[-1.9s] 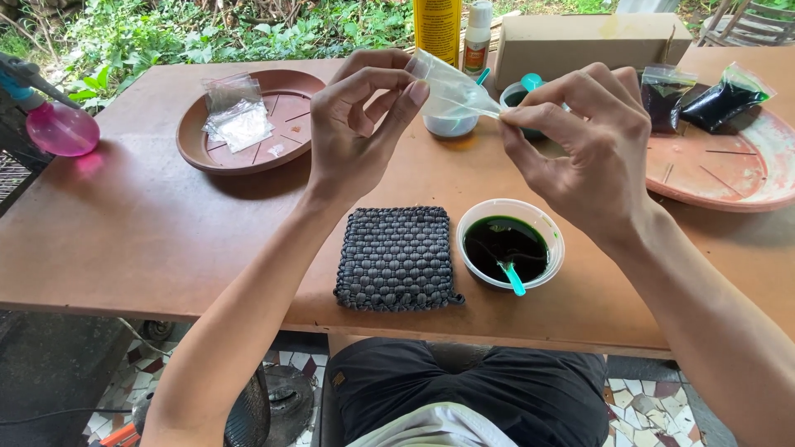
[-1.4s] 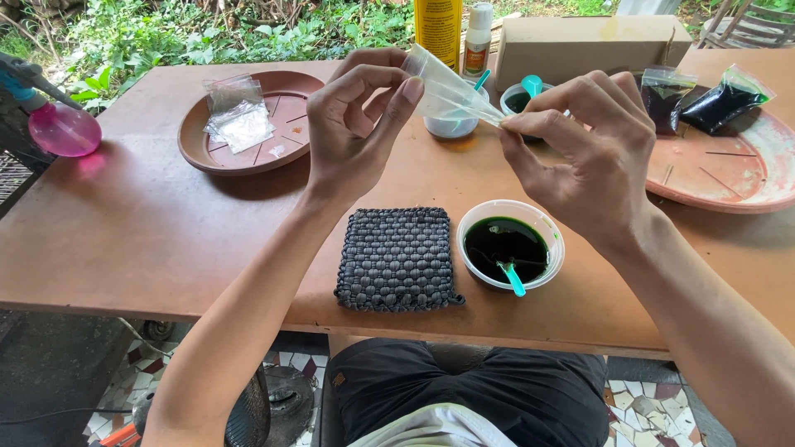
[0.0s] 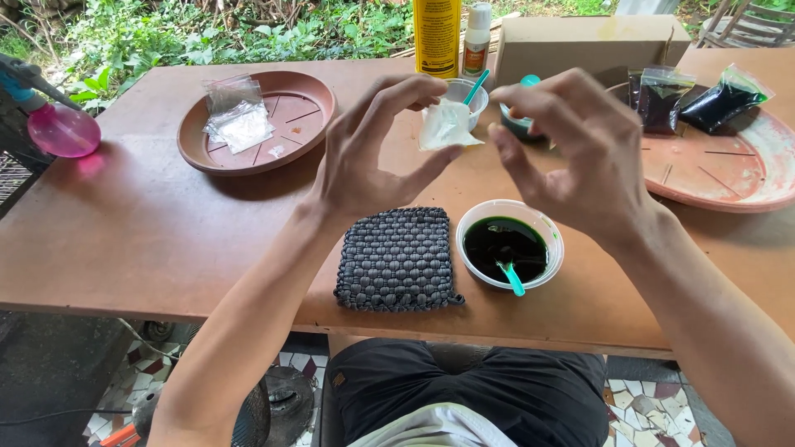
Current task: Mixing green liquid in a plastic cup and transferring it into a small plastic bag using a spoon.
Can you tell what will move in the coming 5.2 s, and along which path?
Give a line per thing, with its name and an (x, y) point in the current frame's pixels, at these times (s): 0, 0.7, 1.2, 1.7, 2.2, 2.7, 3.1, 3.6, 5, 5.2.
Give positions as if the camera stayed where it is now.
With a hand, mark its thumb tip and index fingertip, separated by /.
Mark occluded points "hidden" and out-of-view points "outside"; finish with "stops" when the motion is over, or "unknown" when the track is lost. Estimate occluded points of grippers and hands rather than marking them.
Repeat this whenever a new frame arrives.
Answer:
small clear plastic bag: (447, 124) (455, 131) (457, 144) (445, 139) (441, 120) (441, 116) (438, 114) (428, 118) (448, 151) (454, 164)
teal plastic spoon: (511, 274) (511, 274) (511, 274) (511, 274) (511, 274) (511, 274) (511, 274) (511, 274) (503, 216) (501, 211)
left hand: (462, 148)/(439, 85) (470, 157)/(447, 69) (468, 158)/(463, 116) (447, 118)/(443, 113) (444, 111)/(429, 95) (444, 111)/(429, 89) (436, 103)/(424, 85) (442, 110)/(427, 74) (461, 141)/(450, 92) (470, 155)/(463, 101)
right hand: (493, 126)/(495, 99) (480, 150)/(473, 142) (479, 146)/(477, 139) (467, 170)/(477, 164) (468, 162)/(474, 171) (469, 165)/(475, 166) (479, 169)/(485, 174) (487, 210)/(483, 198) (488, 212)/(498, 198) (481, 201)/(500, 204)

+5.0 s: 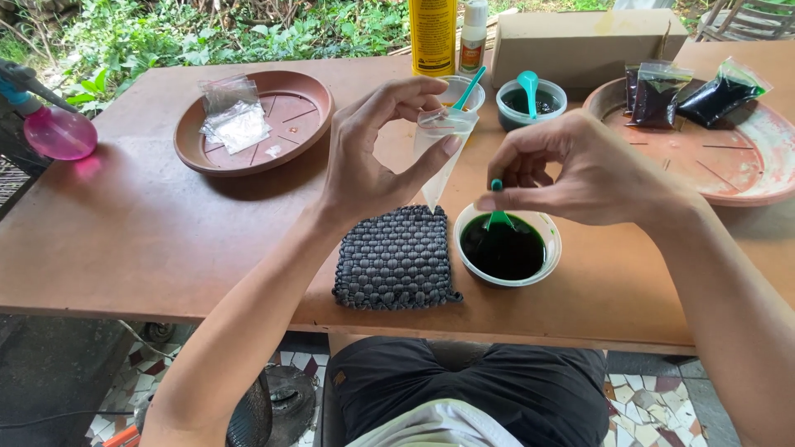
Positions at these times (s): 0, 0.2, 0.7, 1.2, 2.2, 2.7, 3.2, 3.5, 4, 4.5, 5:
small clear plastic bag: (441, 149) (448, 162) (437, 156) (412, 189) (430, 185) (409, 197) (426, 213) stops
teal plastic spoon: (498, 214) (496, 208) (511, 223) (552, 237) (551, 228) (550, 232) (545, 239) (542, 241) (547, 241) (542, 246) (554, 244)
left hand: (455, 139)/(442, 90) (464, 153)/(456, 98) (463, 157)/(455, 91) (433, 202)/(430, 154) (434, 201)/(439, 159) (435, 214)/(434, 171) (444, 235)/(459, 177) (444, 237)/(459, 186) (447, 255)/(457, 183) (449, 248)/(455, 179) (449, 247)/(457, 191)
right hand: (483, 210)/(493, 195) (476, 199)/(495, 201) (517, 226)/(523, 218) (581, 227)/(594, 233) (576, 240)/(591, 236) (579, 239)/(590, 237) (574, 239)/(583, 240) (570, 239)/(580, 240) (574, 235)/(583, 240) (574, 235)/(581, 243) (597, 236)/(597, 249)

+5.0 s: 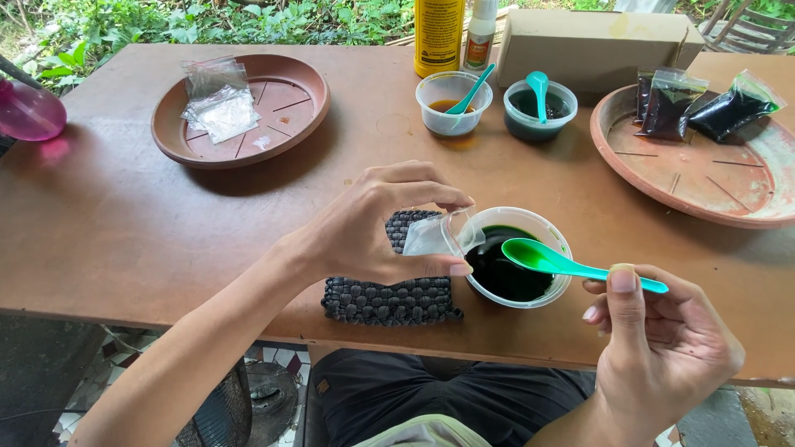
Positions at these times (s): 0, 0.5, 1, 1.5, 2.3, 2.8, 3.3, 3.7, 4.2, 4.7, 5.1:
small clear plastic bag: (441, 236) (442, 249) (432, 249) (439, 247) (441, 243) (440, 243) (439, 244) (441, 249) (437, 250) (439, 248) (445, 246)
teal plastic spoon: (570, 266) (584, 265) (510, 248) (563, 254) (551, 261) (546, 262) (554, 262) (566, 260) (526, 256) (547, 261) (577, 257)
left hand: (464, 271)/(474, 208) (459, 294)/(481, 224) (455, 292)/(476, 222) (457, 290)/(476, 221) (459, 283)/(478, 217) (459, 284)/(478, 218) (459, 287)/(478, 222) (459, 296)/(478, 226) (458, 296)/(479, 226) (460, 292)/(481, 224) (461, 288)/(480, 224)
right hand: (623, 265)/(620, 277) (652, 265)/(643, 275) (533, 249)/(550, 244) (618, 269)/(623, 270) (591, 256)/(595, 262) (583, 252)/(592, 263) (607, 255)/(606, 269) (627, 259)/(618, 271) (568, 260)/(573, 259) (592, 279)/(600, 282) (631, 265)/(631, 274)

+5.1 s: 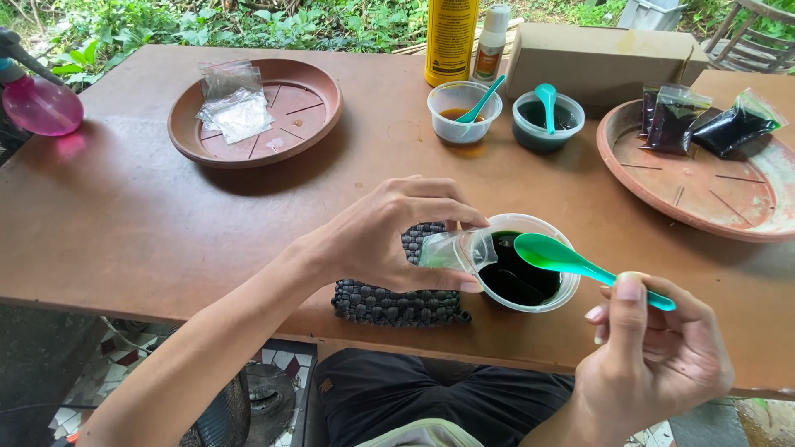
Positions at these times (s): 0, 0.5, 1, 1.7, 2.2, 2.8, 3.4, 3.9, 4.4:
teal plastic spoon: (583, 266) (570, 266) (582, 252) (564, 261) (551, 270) (569, 268) (577, 274) (510, 266) (551, 271)
right hand: (636, 274)/(636, 284) (618, 273)/(622, 277) (618, 272)/(619, 273) (600, 266)/(604, 268) (590, 268)/(591, 272) (630, 273)/(619, 282) (644, 277)/(624, 285) (531, 277)/(547, 271) (602, 285)/(607, 276)

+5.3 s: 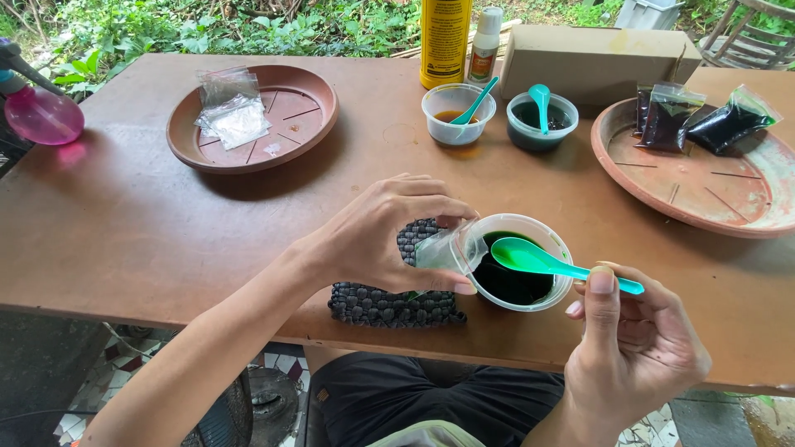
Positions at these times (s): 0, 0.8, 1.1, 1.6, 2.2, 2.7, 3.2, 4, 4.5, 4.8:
small clear plastic bag: (450, 251) (452, 254) (448, 252) (444, 256) (445, 258) (445, 258) (449, 259) (437, 260) stops
teal plastic spoon: (558, 267) (559, 267) (557, 266) (560, 265) (550, 269) (551, 269) (564, 270) (509, 257) (501, 258) (553, 265)
left hand: (467, 294)/(478, 223) (466, 298)/(474, 236) (462, 289)/(474, 237) (464, 288)/(473, 241) (466, 293)/(475, 241) (467, 293)/(473, 243) (470, 298)/(473, 243) (465, 299)/(469, 247) stops
right hand: (603, 267)/(604, 272) (602, 267)/(603, 274) (600, 266)/(603, 272) (604, 267)/(606, 273) (589, 263)/(592, 269) (592, 262)/(591, 269) (620, 268)/(613, 274) (545, 241)/(547, 243) (525, 253)/(537, 248) (612, 265)/(604, 266)

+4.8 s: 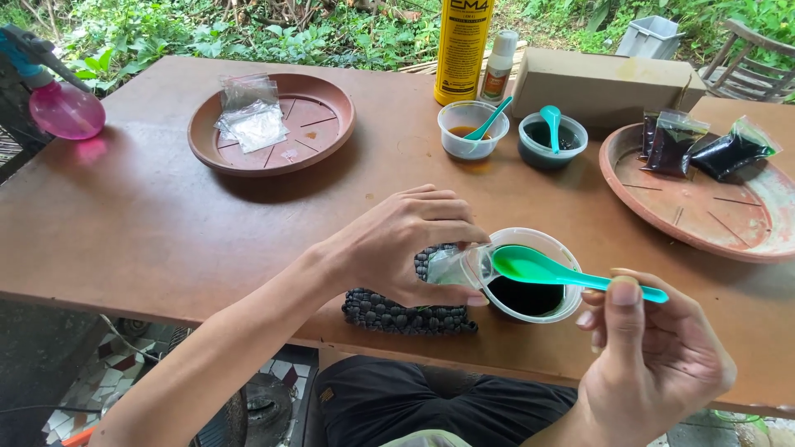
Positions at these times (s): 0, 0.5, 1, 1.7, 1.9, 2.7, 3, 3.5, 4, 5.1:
teal plastic spoon: (568, 276) (572, 281) (564, 282) (592, 283) (591, 283) (520, 269) (558, 277) (576, 282) (564, 282) (585, 282)
right hand: (627, 278)/(618, 279) (618, 276)/(614, 282) (603, 274)/(605, 280) (655, 286)/(641, 293) (654, 284)/(639, 291) (544, 271)/(557, 266) (615, 279)/(608, 280) (626, 280)/(621, 288) (603, 275)/(605, 283) (645, 283)/(633, 289)

